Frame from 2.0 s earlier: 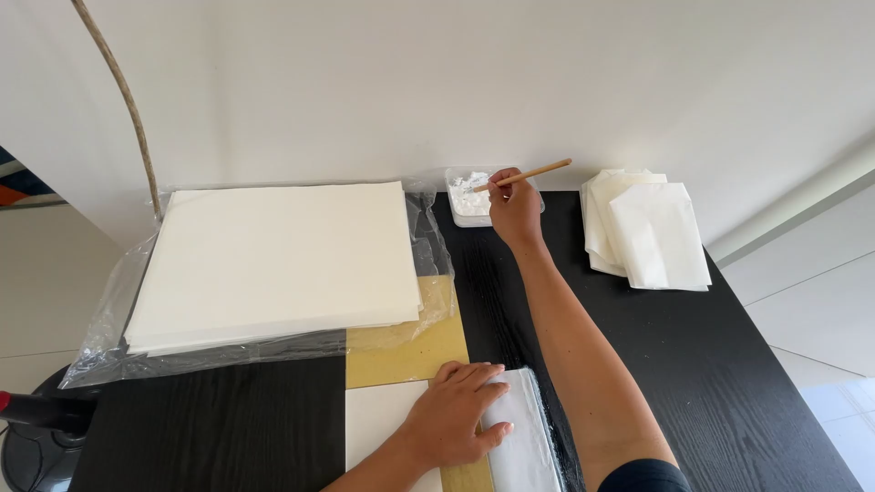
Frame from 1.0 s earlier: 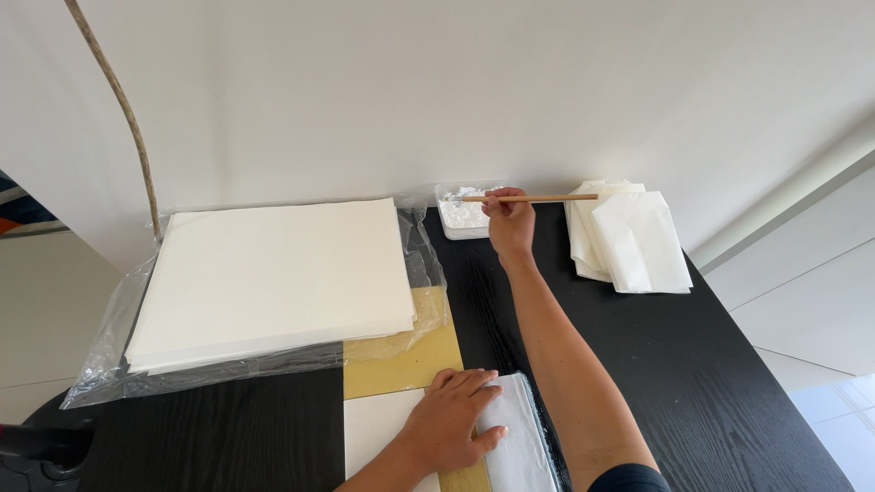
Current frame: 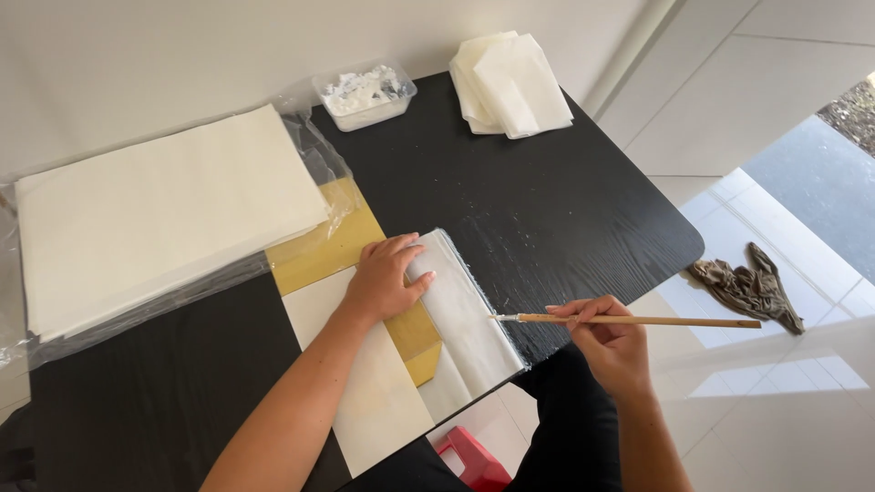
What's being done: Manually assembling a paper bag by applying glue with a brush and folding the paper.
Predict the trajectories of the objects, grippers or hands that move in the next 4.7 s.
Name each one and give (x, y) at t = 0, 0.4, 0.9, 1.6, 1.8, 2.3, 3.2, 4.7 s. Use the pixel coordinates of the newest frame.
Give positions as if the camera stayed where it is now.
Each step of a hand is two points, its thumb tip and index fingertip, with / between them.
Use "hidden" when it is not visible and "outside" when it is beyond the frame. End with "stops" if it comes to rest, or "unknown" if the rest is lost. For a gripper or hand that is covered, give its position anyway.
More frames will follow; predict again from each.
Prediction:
wooden-handled glue brush: (625, 320) (634, 336) (604, 295) (609, 331) (624, 347) (626, 314) (658, 349) (572, 293)
right hand: (565, 323)/(580, 323) (577, 344)/(591, 346) (550, 296)/(551, 291) (562, 334)/(558, 334) (578, 351)/(572, 356) (558, 318)/(565, 312) (588, 361)/(591, 355) (524, 314)/(525, 314)

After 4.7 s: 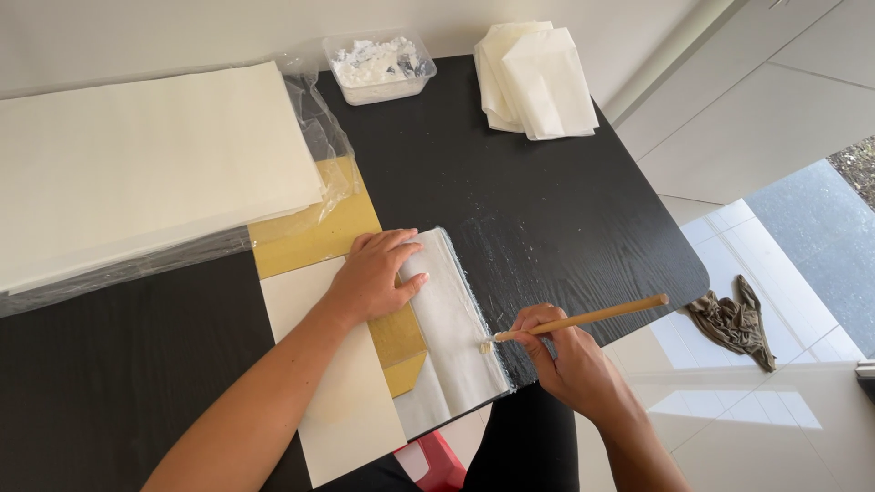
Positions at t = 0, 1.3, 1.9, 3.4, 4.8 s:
wooden-handled glue brush: (574, 321) (508, 216) (532, 254) (568, 300) (517, 205)
right hand: (520, 336)/(521, 336) (464, 224)/(472, 220) (484, 256)/(493, 254) (521, 335)/(527, 327) (471, 222)/(481, 219)

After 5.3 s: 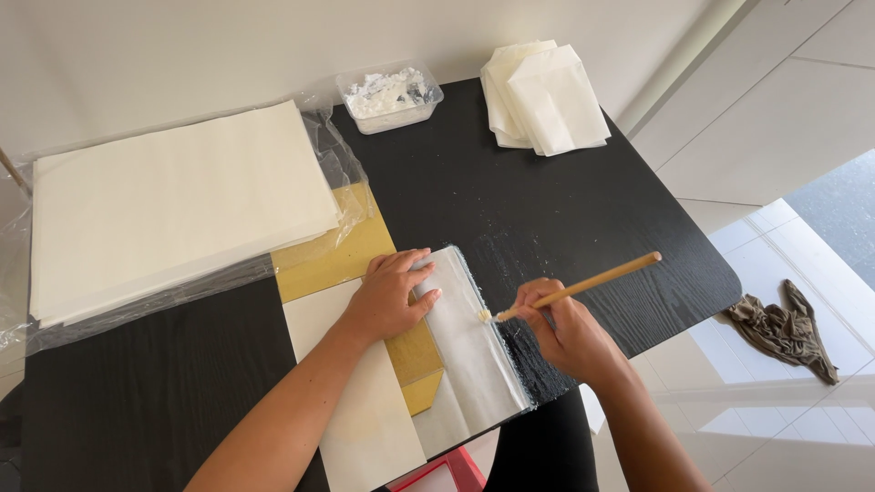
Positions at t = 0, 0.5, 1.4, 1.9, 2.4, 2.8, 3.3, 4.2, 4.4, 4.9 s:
wooden-handled glue brush: (569, 290) (626, 383) (540, 122) (446, 88) stops
white paper bag sheet: (403, 374) (404, 373) (405, 366) (401, 342) (398, 361) (405, 367) stops
left hand: (438, 292)/(435, 269) (437, 291)/(434, 268) (437, 285)/(426, 251) (439, 282)/(419, 251) (418, 261)/(398, 229) (416, 272)/(408, 236) (410, 271)/(401, 229) (406, 267)/(397, 228) (406, 269)/(397, 230) (411, 269)/(398, 221)
right hand: (521, 310)/(527, 306) (580, 403)/(575, 403) (522, 100)/(498, 114) (428, 70)/(433, 83) (415, 252)/(412, 237) (416, 279)/(417, 254) (419, 286)/(411, 254) (428, 267)/(412, 254) (426, 268)/(414, 259) (417, 269)/(424, 256)

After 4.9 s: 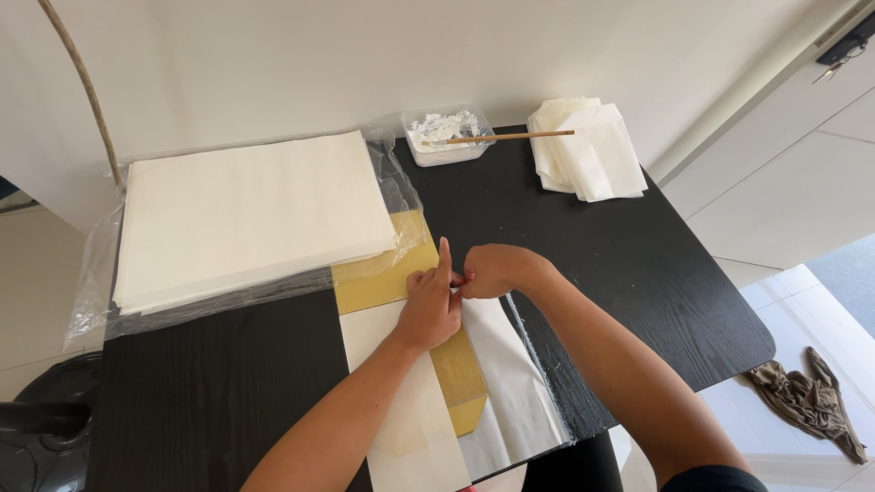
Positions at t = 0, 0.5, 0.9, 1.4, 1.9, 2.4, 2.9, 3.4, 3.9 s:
left hand: (461, 294)/(453, 248) (462, 284)/(441, 237) (461, 288)/(438, 237) (407, 358)/(381, 307) (425, 421)/(394, 337) (428, 425)/(404, 333) (429, 429)/(404, 334) (430, 408)/(407, 333) (440, 420)/(406, 332)
right hand: (463, 295)/(468, 283) (534, 270)/(507, 285) (567, 334)/(507, 334) (574, 342)/(514, 331) (570, 331)/(505, 318) (562, 337)/(499, 325) (561, 329)/(497, 319) stops

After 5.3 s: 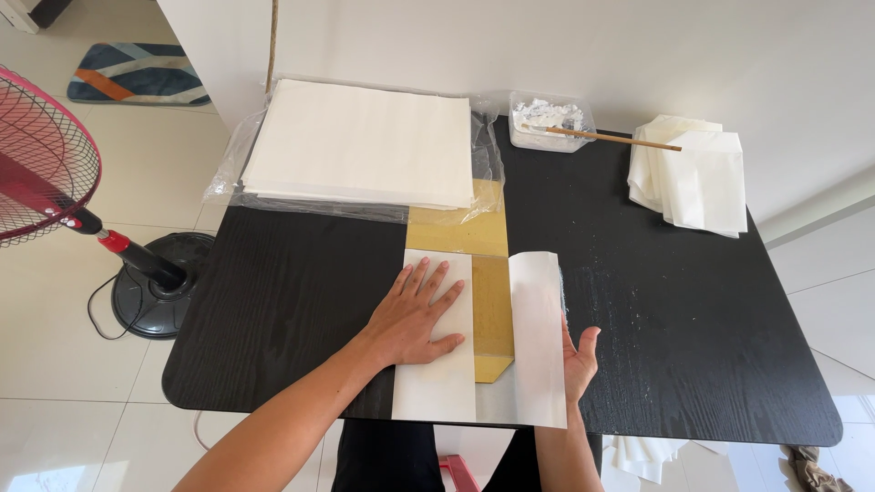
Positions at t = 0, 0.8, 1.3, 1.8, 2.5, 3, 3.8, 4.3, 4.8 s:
white paper bag sheet: (481, 335) (463, 336) stops
left hand: (463, 336)/(464, 283) (468, 359)/(452, 273) (455, 400)/(465, 303) outside/(471, 397) (407, 367)/(379, 313) (401, 366)/(374, 309) (406, 368)/(374, 313) (405, 370)/(374, 316) (450, 438)/(433, 358)
right hand: (595, 325)/(550, 304) (570, 314)/(524, 285) (515, 275)/(484, 283) (492, 233)/(482, 237) (470, 426)/(475, 335) (468, 447)/(475, 331) (468, 383)/(474, 333) (465, 391)/(473, 333) (464, 442)/(478, 363)

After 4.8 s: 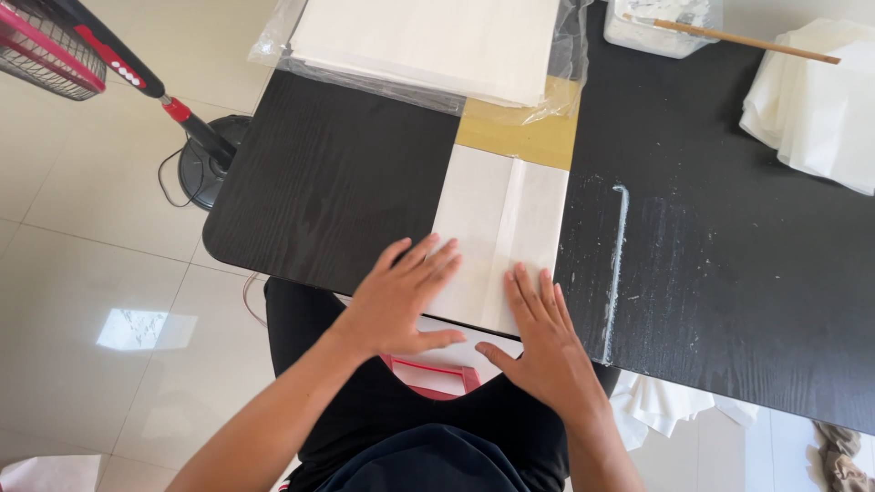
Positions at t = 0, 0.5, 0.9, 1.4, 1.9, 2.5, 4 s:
white paper bag sheet: (496, 239) (493, 241) (493, 241) (490, 241) (489, 252) (489, 273) (497, 263)
left hand: (465, 338)/(462, 259) (495, 380)/(494, 309) (489, 399)/(487, 331) (458, 357)/(457, 296) (456, 335)/(450, 267) (458, 356)/(450, 289) (462, 286)/(475, 263)
right hand: (479, 346)/(508, 272) (514, 302)/(511, 261) (512, 209)/(511, 176) (490, 270)/(497, 219) (470, 383)/(483, 328) (487, 365)/(507, 317) (516, 305)/(514, 282)

